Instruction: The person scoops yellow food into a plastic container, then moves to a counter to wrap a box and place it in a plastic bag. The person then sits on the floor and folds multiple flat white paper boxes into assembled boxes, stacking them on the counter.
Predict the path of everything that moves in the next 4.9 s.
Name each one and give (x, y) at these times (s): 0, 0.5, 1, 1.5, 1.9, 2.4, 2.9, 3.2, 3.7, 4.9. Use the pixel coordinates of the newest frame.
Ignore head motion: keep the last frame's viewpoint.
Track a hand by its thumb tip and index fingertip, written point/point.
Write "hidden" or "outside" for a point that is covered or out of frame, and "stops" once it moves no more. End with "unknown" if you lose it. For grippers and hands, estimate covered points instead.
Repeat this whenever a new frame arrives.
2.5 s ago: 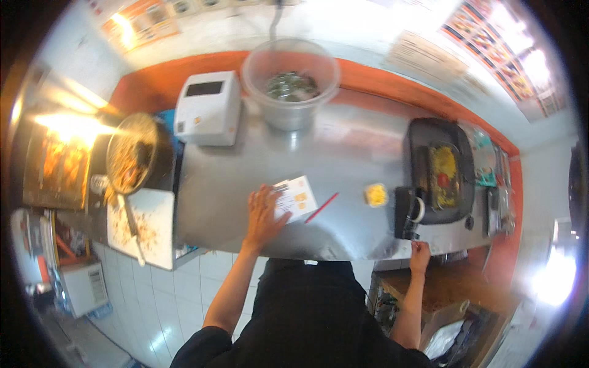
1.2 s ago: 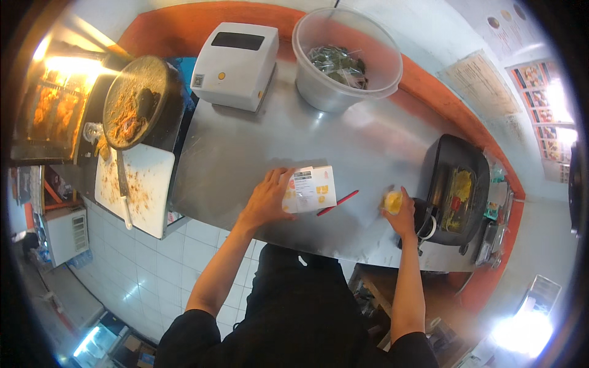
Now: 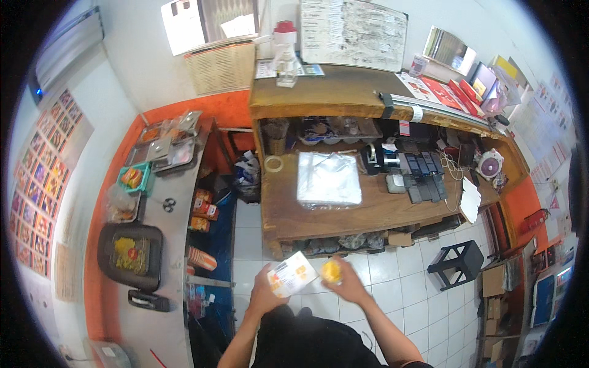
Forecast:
white and orange food box: (292, 274) (337, 209) (329, 210) stops
small cup of yellow food: (331, 271) (376, 205) (376, 198) stops
clear plastic carrier bag: (329, 178) (329, 178) (328, 176) (336, 169) (358, 199) (400, 211) (416, 212) (428, 207) (440, 211) (371, 222)
left hand: (288, 297)/(268, 265) (324, 231)/(322, 208) (324, 195)/(323, 193) (345, 174)/(338, 177) (337, 172)/(341, 180) (358, 201)/(351, 193) (389, 209)/(386, 202) (398, 193)/(400, 185) (422, 205)/(421, 187) (364, 226)/(365, 197)
right hand: (321, 283)/(334, 257) (367, 214)/(382, 202) (337, 206)/(337, 202) (319, 212)/(315, 207) (351, 212)/(338, 209) (415, 213)/(410, 211) (422, 221)/(423, 228) (434, 213)/(439, 223) (425, 216)/(428, 205) (357, 245)/(351, 243)

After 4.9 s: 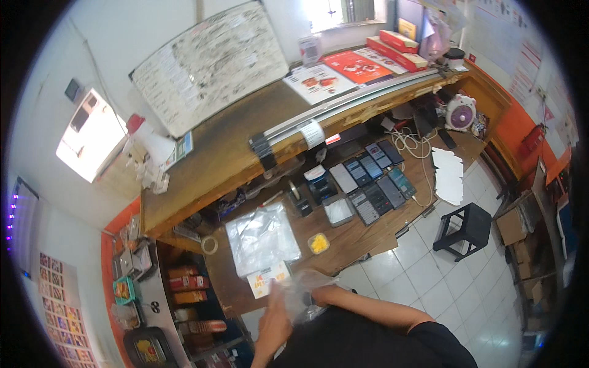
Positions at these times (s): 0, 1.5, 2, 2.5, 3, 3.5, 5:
white and orange food box: (268, 279) (295, 236) (249, 281) (295, 277) (262, 283) stops
small cup of yellow food: (318, 243) (318, 243) (318, 243) (318, 243) (318, 243) (310, 245) (261, 285)
clear plastic carrier bag: (304, 293) (259, 276) (275, 279) (285, 279) (273, 286) (272, 288) (270, 283)
left hand: (283, 313)/(277, 283) (243, 298)/(231, 274) (267, 294)/(257, 272) (259, 298)/(252, 271) (256, 304)/(246, 276) (264, 314)/(247, 280) (264, 304)/(253, 275)
right hand: (316, 297)/(312, 295) (308, 255)/(295, 223) (273, 299)/(251, 272) (286, 290)/(277, 285) (288, 287)/(277, 270) (316, 255)/(304, 235) (271, 210)/(271, 210)

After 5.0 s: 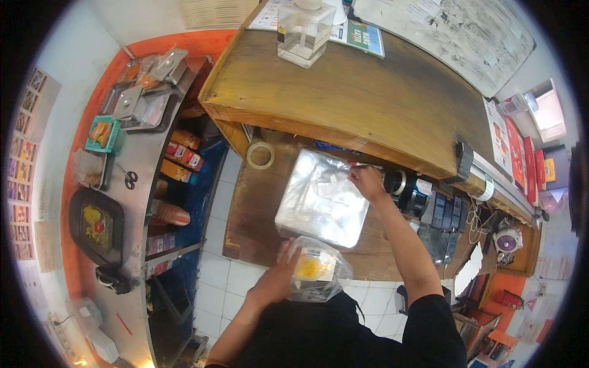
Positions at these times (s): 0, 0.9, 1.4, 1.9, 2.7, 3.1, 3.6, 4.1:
white and orange food box: (315, 267) (315, 267) (314, 267) (316, 267) (314, 269) (320, 279) (316, 265) (316, 262)
small cup of yellow food: (308, 268) (308, 270) (307, 269) (308, 270) (306, 271) (311, 281) (309, 269) hidden
clear plastic carrier bag: (318, 270) (318, 270) (318, 269) (321, 269) (318, 267) (326, 280) (319, 265) (311, 262)
thin clear plastic glove: (337, 182) (341, 183) (338, 181) (361, 174) (327, 260) hidden hidden hidden
left hand: (293, 285)/(302, 248) (292, 287)/(301, 250) (294, 289)/(298, 252) (294, 284)/(302, 249) (286, 275)/(296, 250) (294, 285)/(300, 266) (295, 272)/(280, 229) (318, 279)/(321, 258)
right hand: (354, 177)/(351, 175) (360, 170)/(362, 171) (359, 175)/(361, 174) (382, 170)/(382, 168) (317, 267)/(321, 251) (349, 301)/(357, 293) (325, 283)/(341, 252) (304, 276)/(304, 260)

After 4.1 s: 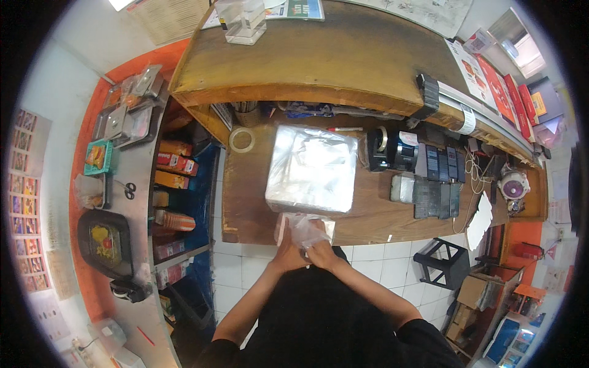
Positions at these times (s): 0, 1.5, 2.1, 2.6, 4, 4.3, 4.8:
left hand: (317, 247)/(314, 224) (315, 236)/(313, 227) (303, 238)/(304, 227) (305, 235)/(305, 222) (310, 235)/(307, 231) (308, 235)/(307, 232) (309, 238)/(309, 235)
right hand: (301, 246)/(298, 230) (407, 190)/(407, 190) (320, 236)/(318, 228) (315, 235)/(313, 231) (314, 235)/(312, 234) stops

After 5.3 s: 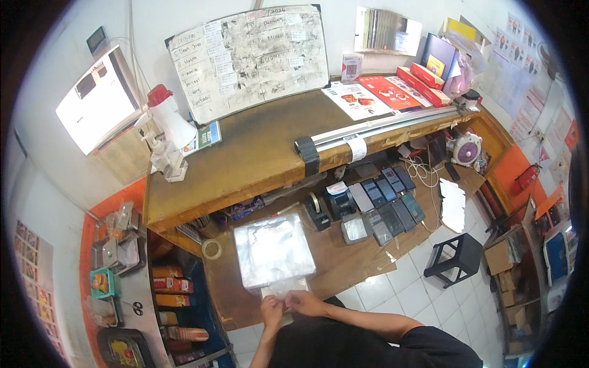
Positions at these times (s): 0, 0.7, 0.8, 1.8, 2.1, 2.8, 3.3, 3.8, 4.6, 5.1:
white and orange food box: (284, 291) (285, 297) (285, 297) (285, 297) (285, 297) (285, 297) (285, 297) (287, 296) (269, 201) (322, 111)
clear plastic carrier bag: (284, 293) (285, 295) (285, 295) (285, 295) (285, 295) (285, 295) (285, 295) (289, 292) (272, 185) (323, 105)
printed paper receipt: (356, 148) (341, 193) (338, 207) (325, 248) (331, 254) (344, 279) (296, 311) (300, 304) (296, 190) (327, 116)
left hand: (281, 302)/(277, 298) (299, 250)/(291, 242) (313, 240)/(304, 230) (327, 245)/(327, 240) (331, 240)/(333, 239) (337, 272)/(335, 269) (281, 311)/(278, 307) (274, 303)/(264, 298) (261, 347)/(257, 345) (272, 331)/(273, 328)
right hand: (285, 305)/(287, 303) (342, 202)/(340, 197) (339, 216)/(336, 211) (328, 240)/(331, 245) (339, 261)/(343, 265) (359, 276)/(362, 278) (309, 307)/(311, 305) (307, 295)/(314, 289) (278, 144)/(281, 152) (318, 89)/(318, 89)

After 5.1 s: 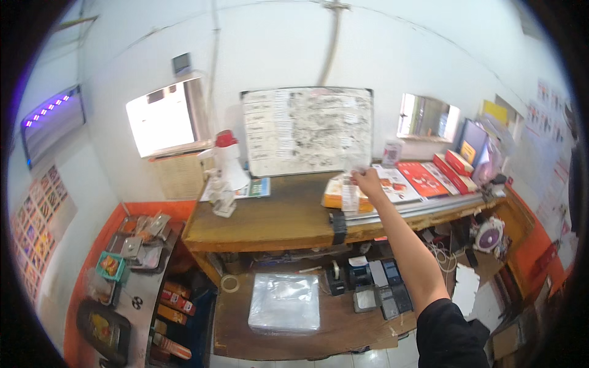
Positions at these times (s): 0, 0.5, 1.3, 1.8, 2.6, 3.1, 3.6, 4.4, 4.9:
clear plastic carrier bag: (348, 189) (335, 194) (335, 194) hidden hidden hidden hidden hidden hidden
printed paper receipt: (350, 198) (276, 195) hidden hidden hidden hidden hidden hidden hidden
flat white paper box blank: (465, 290) (465, 290) (465, 290) (465, 290) (455, 291) (466, 295) (446, 346) (450, 342) (444, 345)
left hand: outside outside (414, 323)/(411, 328) (417, 328)/(414, 333) (439, 312)/(432, 310) (445, 320)/(436, 319) (448, 364)/outside stops
right hand: (346, 174)/(347, 173) (400, 365)/(408, 366) (463, 350)/(464, 350) (459, 337)/(454, 329) (454, 308)/(448, 307) (475, 293)/(466, 293) (447, 325)/(436, 325) (443, 324)/(432, 320) (441, 324)/(435, 322)

